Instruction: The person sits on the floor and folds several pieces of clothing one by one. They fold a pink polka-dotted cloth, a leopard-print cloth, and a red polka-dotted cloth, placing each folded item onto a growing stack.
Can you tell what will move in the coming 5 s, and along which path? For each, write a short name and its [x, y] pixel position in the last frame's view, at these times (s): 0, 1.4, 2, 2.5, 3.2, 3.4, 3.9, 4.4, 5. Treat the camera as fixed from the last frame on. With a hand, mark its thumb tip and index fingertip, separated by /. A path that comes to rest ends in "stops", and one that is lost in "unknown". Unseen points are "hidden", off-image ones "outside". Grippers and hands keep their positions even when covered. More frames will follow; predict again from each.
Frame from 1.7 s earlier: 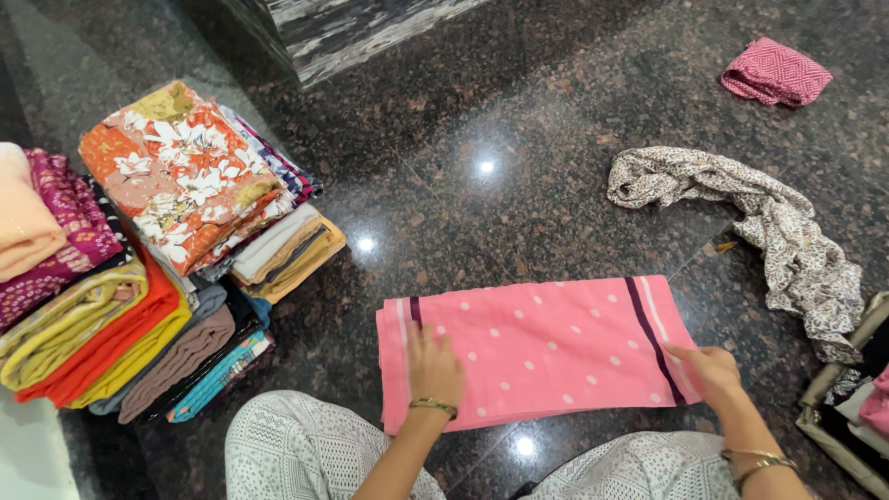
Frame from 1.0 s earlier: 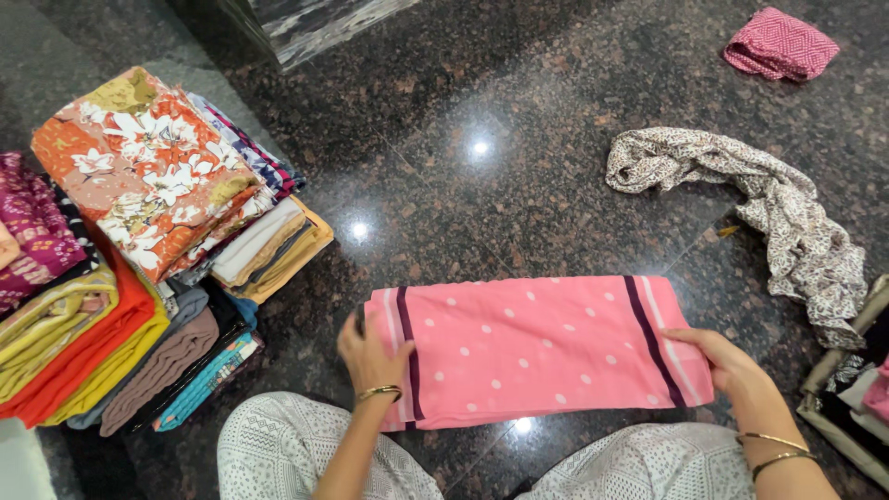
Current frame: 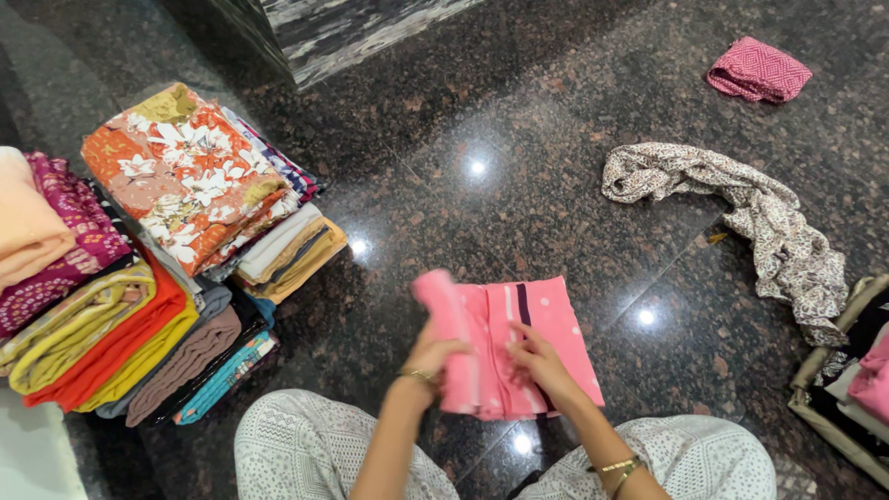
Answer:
pink polka-dotted cloth: [507, 347] [428, 301] [273, 132] [217, 158] [181, 165] stops
leopard-print cloth: [761, 215] [761, 215] [761, 215] [761, 215] [761, 215] [761, 215] [761, 215] [724, 247] [581, 401]
left hand: [469, 351]/[457, 309] [361, 340]/[377, 312] [65, 115]/[45, 79] [157, 198]/[23, 153] [492, 376]/[497, 319] [584, 430]/[597, 386] [621, 371]/[632, 357] [601, 320]/[628, 262] [406, 298]/[390, 298]
right hand: [512, 349]/[511, 327] [499, 316]/[481, 309] [239, 155]/[255, 122] [199, 200]/[239, 161] [566, 368]/[565, 355] [680, 387]/[677, 376] [705, 324]/[727, 295] [595, 318]/[592, 314] outside

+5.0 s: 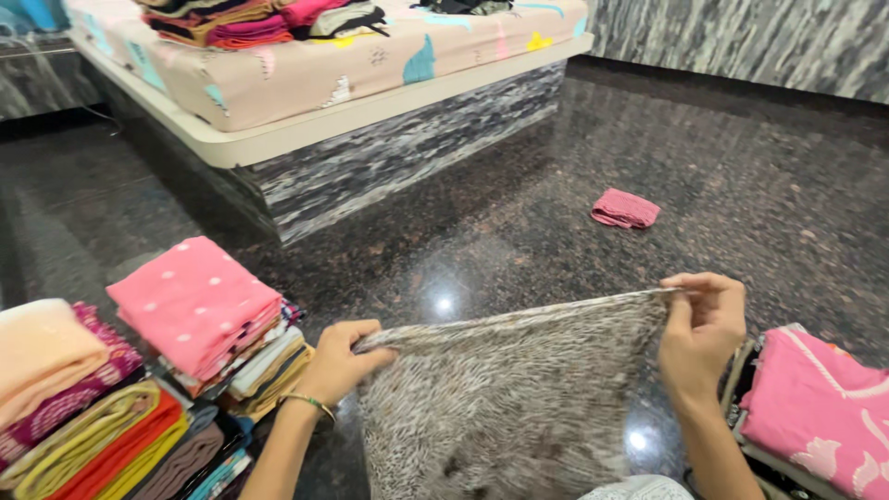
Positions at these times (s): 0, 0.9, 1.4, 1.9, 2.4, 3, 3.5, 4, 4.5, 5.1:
leopard-print cloth: [507, 400] [515, 363] [483, 480] [438, 465] [449, 442] outside outside outside outside outside
left hand: [387, 356]/[376, 360] [339, 333]/[311, 325] [435, 399]/[422, 372] [331, 351]/[346, 351] [268, 347]/[282, 340] [490, 436]/[498, 447] [365, 398]/[372, 396] [304, 425]/[299, 420] [425, 450]/[423, 446] [431, 424]/[434, 424]
right hand: [675, 290]/[679, 278] [733, 222]/[719, 216] [518, 367]/[517, 361] [617, 492]/[568, 468] [641, 335]/[645, 328] [492, 444]/[496, 442] [561, 473]/[570, 476] [519, 420]/[517, 409] [444, 426]/[445, 419] [474, 429]/[463, 411]

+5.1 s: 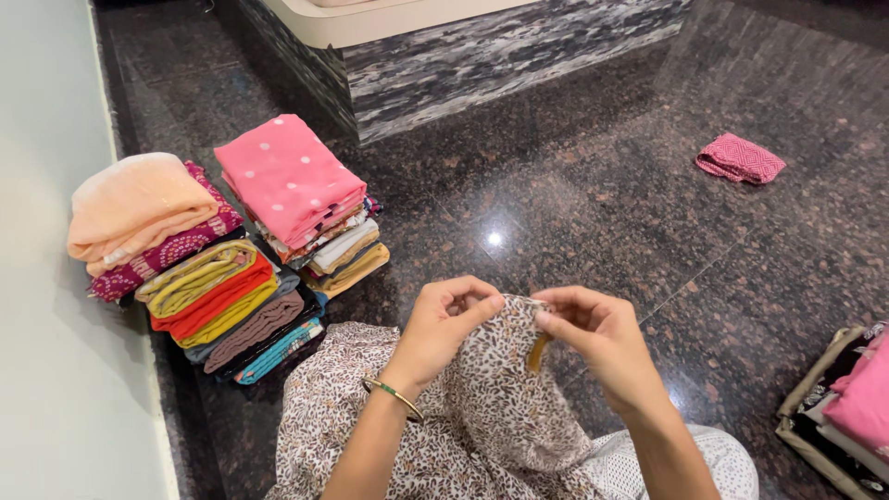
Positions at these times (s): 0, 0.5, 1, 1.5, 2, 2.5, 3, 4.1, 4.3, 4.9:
leopard-print cloth: [465, 410] [499, 392] [500, 406] [499, 429] [520, 410] [500, 434] [518, 415] [527, 406] [521, 413] [509, 428]
left hand: [502, 305]/[503, 307] [452, 330]/[446, 329] [435, 298]/[433, 303] [554, 325]/[550, 323] [412, 327]/[411, 334] [537, 336]/[537, 331] [467, 310]/[478, 306] [434, 308]/[432, 324] [451, 313]/[448, 320] [530, 348]/[531, 331]
right hand: [543, 319]/[533, 302] [684, 255]/[669, 254] [675, 281]/[677, 277] [560, 329]/[545, 328] [722, 316]/[699, 323] [551, 355]/[553, 334] [631, 325]/[622, 331] [698, 314]/[688, 326] [644, 326]/[657, 338] [574, 340]/[567, 335]

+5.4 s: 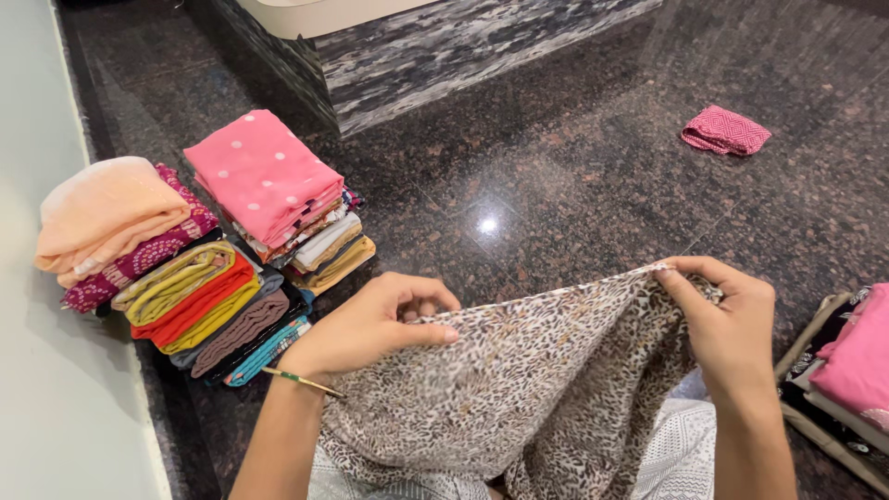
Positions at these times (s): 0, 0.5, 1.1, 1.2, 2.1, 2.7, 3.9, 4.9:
leopard-print cloth: [521, 389] [513, 406] [479, 416] [472, 418] [498, 388] [533, 366] [506, 416] [519, 418]
left hand: [457, 341]/[456, 327] [443, 309]/[419, 306] [512, 343]/[513, 341] [512, 354]/[510, 349] [448, 329]/[402, 322] [441, 268]/[429, 279] [508, 291]/[511, 286] [573, 355]/[578, 324]
right hand: [662, 275]/[659, 266] [666, 303]/[645, 301] [519, 354]/[510, 357] [534, 349]/[529, 350] [640, 276]/[646, 267] [726, 286]/[701, 298] [559, 367]/[563, 371] [582, 332]/[583, 342]

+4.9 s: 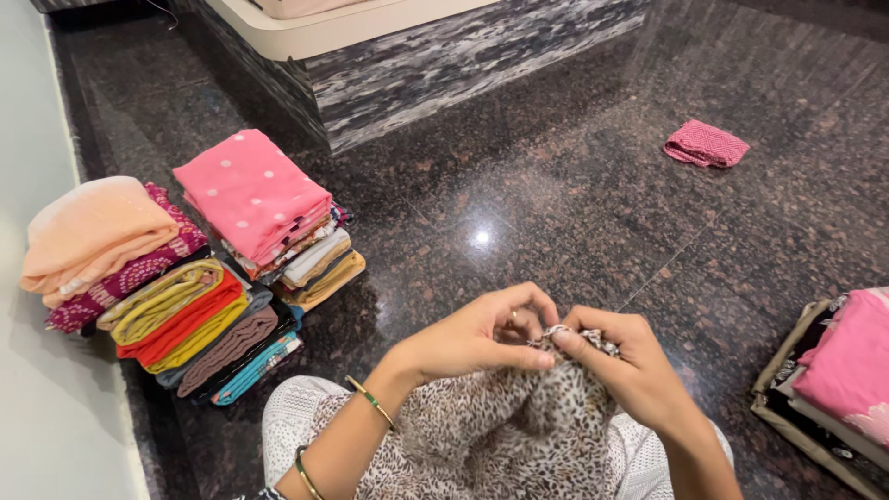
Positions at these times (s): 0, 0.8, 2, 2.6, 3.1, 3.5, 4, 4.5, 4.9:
leopard-print cloth: [500, 428] [510, 324] [494, 413] [496, 411] [514, 408] [503, 399] [510, 412] [506, 426] [496, 399]
left hand: [550, 363]/[555, 333] [399, 229]/[399, 191] [479, 329]/[469, 330] [444, 299]/[447, 293] [471, 320]/[471, 299] [398, 299]/[398, 286] [436, 299]/[434, 310] [483, 318]/[478, 316] [400, 282]/[402, 276]
right hand: [561, 340]/[563, 350] [662, 238]/[667, 254] [574, 296]/[587, 292] [581, 295]/[592, 289] [561, 307]/[573, 302] [592, 295]/[605, 291] [598, 321]/[621, 339] [518, 342]/[515, 341] [573, 327]/[571, 329]

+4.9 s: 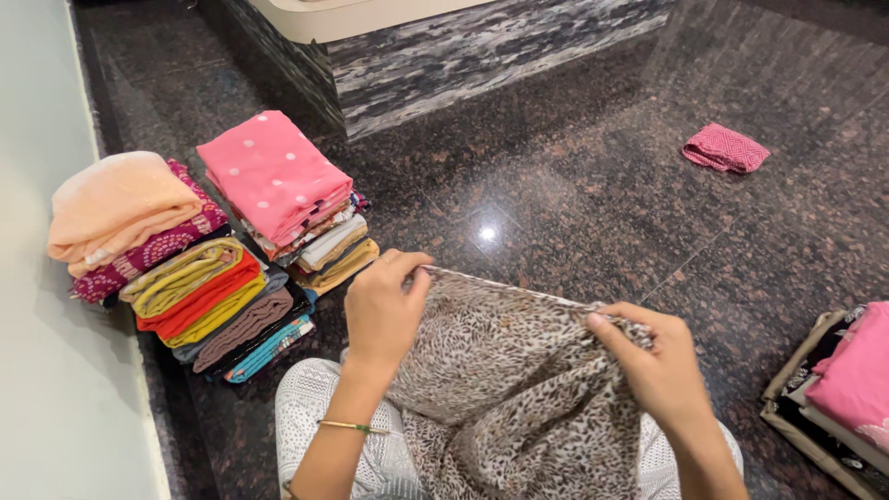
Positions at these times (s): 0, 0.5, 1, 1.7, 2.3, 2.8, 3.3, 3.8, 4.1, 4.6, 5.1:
leopard-print cloth: [514, 389] [531, 382] [439, 348] [480, 425] [484, 426] [484, 432] [484, 433] [486, 423] [492, 401] [509, 396] [509, 389]
left hand: [423, 268]/[425, 262] [433, 277]/[428, 268] [442, 236]/[459, 225] [501, 335]/[494, 320] [518, 347]/[524, 343] [531, 358]/[538, 347] [534, 357]/[539, 346] [517, 344]/[516, 328] [474, 331]/[483, 324] [514, 357]/[500, 350] [481, 361]/[474, 357]
right hand: [594, 322]/[590, 325] [627, 308]/[629, 305] [413, 478]/[412, 380] [520, 344]/[524, 324] [540, 360]/[536, 349] [548, 358]/[549, 348] [551, 353]/[548, 339] [557, 320]/[549, 306] [596, 269]/[593, 258] [593, 256]/[591, 249] [636, 272]/[635, 264]

